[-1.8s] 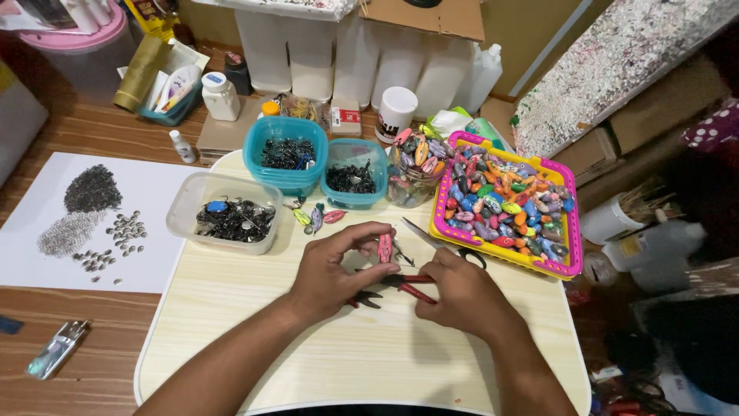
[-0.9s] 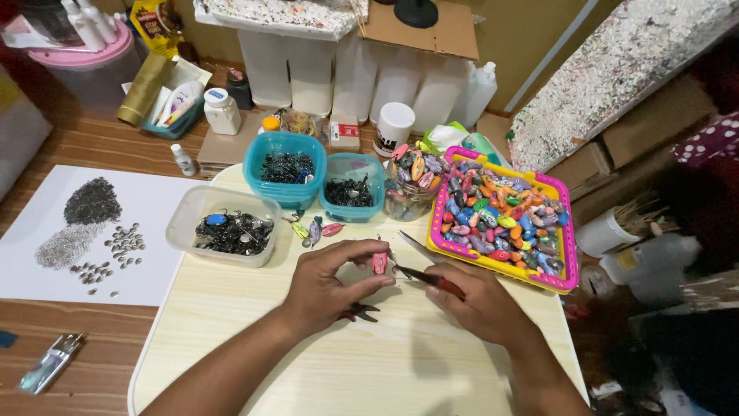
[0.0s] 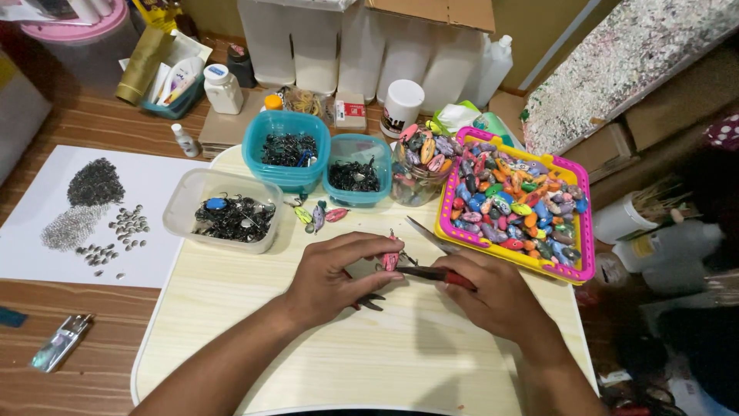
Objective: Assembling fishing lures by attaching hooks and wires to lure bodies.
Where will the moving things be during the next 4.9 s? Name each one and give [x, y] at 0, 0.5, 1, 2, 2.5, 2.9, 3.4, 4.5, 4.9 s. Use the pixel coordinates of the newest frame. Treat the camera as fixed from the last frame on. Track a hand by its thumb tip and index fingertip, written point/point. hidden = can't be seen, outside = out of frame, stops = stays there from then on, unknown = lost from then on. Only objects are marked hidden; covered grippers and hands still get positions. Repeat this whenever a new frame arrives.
pink fishing lure: [390, 260] [392, 263] [394, 264] [403, 275] [395, 270] [391, 262] [383, 244] [394, 253] [399, 257]
red-handled needle-nose pliers: [439, 274] [437, 278] [439, 280] [440, 291] [438, 280] [438, 274] [441, 267] [402, 296] [404, 305]
left hand: [394, 281]/[399, 247] [398, 282]/[403, 249] [398, 288]/[403, 249] [406, 296]/[408, 248] [402, 289]/[405, 256] [399, 280]/[400, 247] [390, 263]/[384, 229] [388, 268]/[395, 242] [394, 273]/[399, 250]
right hand: [445, 289]/[436, 269] [440, 287]/[436, 276] [440, 290]/[441, 284] [437, 301]/[454, 304] [443, 290]/[427, 276] [444, 289]/[426, 266] [447, 283]/[433, 264] [410, 313]/[425, 294] [419, 285]/[413, 254]

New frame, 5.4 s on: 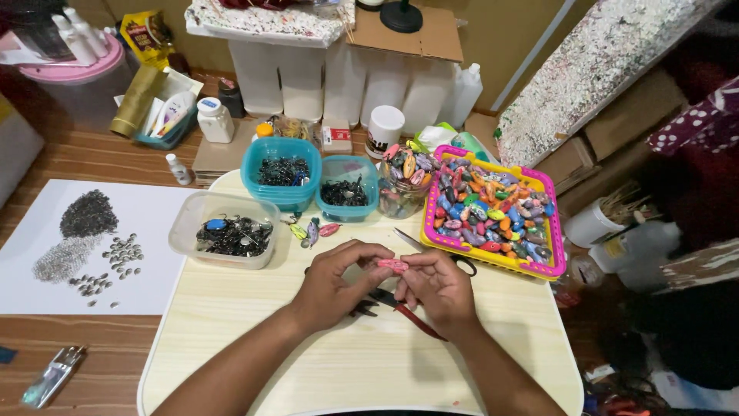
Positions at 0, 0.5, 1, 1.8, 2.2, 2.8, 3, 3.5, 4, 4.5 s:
left hand: [389, 273]/[390, 258] [389, 272]/[396, 257] [387, 278]/[393, 260] [389, 278]/[387, 267] [388, 278]/[387, 267] [388, 277]/[386, 265] [389, 278]/[387, 266] [380, 269]/[387, 247] stops
right hand: [409, 273]/[403, 258] [402, 276]/[402, 262] [396, 288]/[400, 255] [397, 284]/[402, 268] [397, 283]/[402, 266] [397, 287]/[401, 265] [398, 288]/[400, 258] [395, 287]/[406, 272] [391, 289]/[407, 281] [390, 290]/[405, 275]

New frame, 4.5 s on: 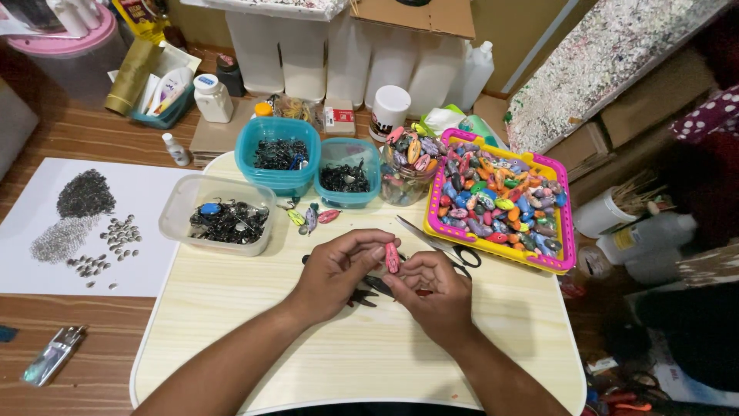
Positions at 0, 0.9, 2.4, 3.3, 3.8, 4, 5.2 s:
left hand: [379, 256]/[394, 240] [380, 257]/[391, 233] [398, 272]/[402, 254] [400, 277]/[399, 248] [402, 281]/[403, 248] [400, 278]/[401, 242] [392, 268]/[399, 241]
right hand: [390, 282]/[407, 267] [390, 283]/[407, 267] [403, 269]/[405, 253] [415, 263]/[416, 250] stops

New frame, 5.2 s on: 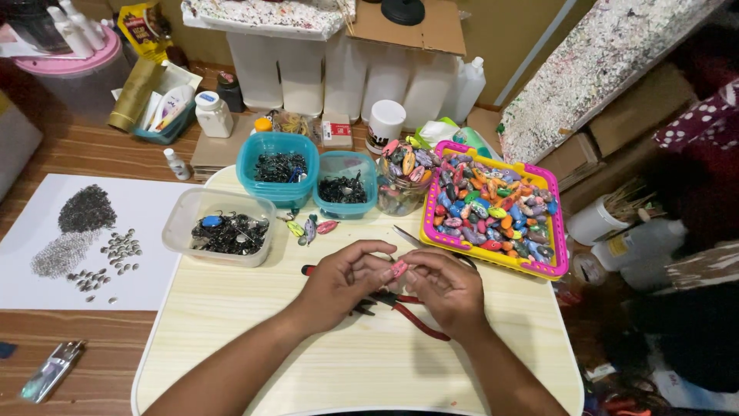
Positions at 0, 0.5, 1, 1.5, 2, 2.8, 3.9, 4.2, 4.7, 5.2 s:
left hand: [388, 275]/[394, 249] [381, 269]/[396, 253] [383, 274]/[395, 242] [383, 276]/[391, 252] [384, 277]/[392, 257] [387, 282]/[386, 267] [386, 280]/[386, 263] stops
right hand: [408, 272]/[406, 260] [397, 283]/[402, 256] [397, 284]/[402, 257] [403, 281]/[404, 259] [404, 285]/[406, 261] [394, 288]/[398, 268] [397, 287]/[402, 264] stops

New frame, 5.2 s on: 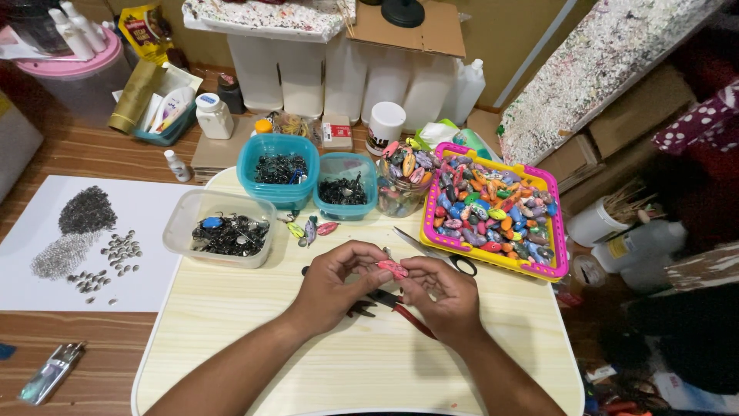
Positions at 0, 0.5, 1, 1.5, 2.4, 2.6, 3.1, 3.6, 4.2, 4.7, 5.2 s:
pink fishing lure: [393, 268] [394, 269] [394, 270] [391, 272] [385, 259] [382, 257] [346, 222] [338, 222] [326, 224] [330, 227] [317, 243]
left hand: [386, 281]/[387, 262] [386, 282]/[387, 262] [386, 284]/[387, 264] [387, 281]/[384, 268] [376, 271]/[378, 254] [374, 269]/[374, 252] [348, 228]/[340, 212] [335, 227]/[326, 220] [323, 226]/[308, 228] [321, 231]/[312, 227] [368, 271]/[365, 261]
right hand: [401, 288]/[404, 263] [403, 287]/[404, 265] [400, 291]/[402, 260] [397, 291]/[394, 270] [402, 287]/[404, 260] [401, 286]/[406, 261] [415, 266]/[420, 247] [409, 269]/[411, 252] [411, 267]/[409, 252] [403, 280]/[401, 265] [395, 276]/[388, 264]

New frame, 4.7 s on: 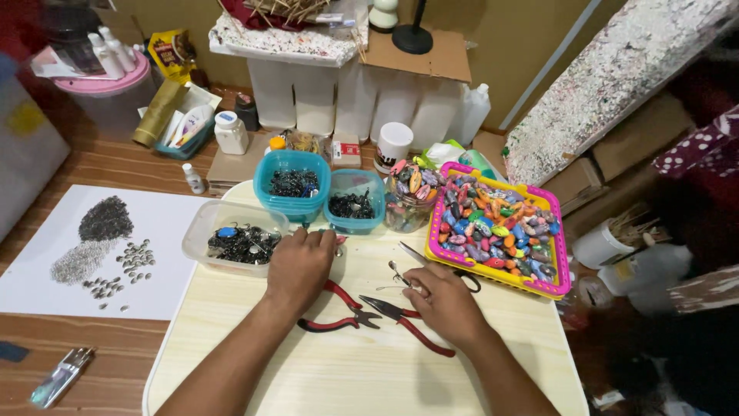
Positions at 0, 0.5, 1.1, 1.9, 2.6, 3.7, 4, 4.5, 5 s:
pink fishing lure: [339, 240] [326, 255] stops
black fishing hook with spinner blade: [398, 276] [398, 276] [389, 272] [378, 259] [382, 252] [383, 245] stops
left hand: [331, 244]/[323, 239] [376, 283]/[373, 273] [392, 288]/[383, 287] [378, 271]/[371, 272] [377, 268]/[373, 269] [377, 264]/[375, 261] stops
right hand: [409, 293]/[408, 279] [402, 290]/[395, 278] [399, 291]/[393, 270] [395, 296]/[391, 281] [388, 291]/[388, 287] [380, 288]/[380, 282] [383, 288]/[380, 285] [383, 292]/[380, 291] [385, 293]/[380, 284]

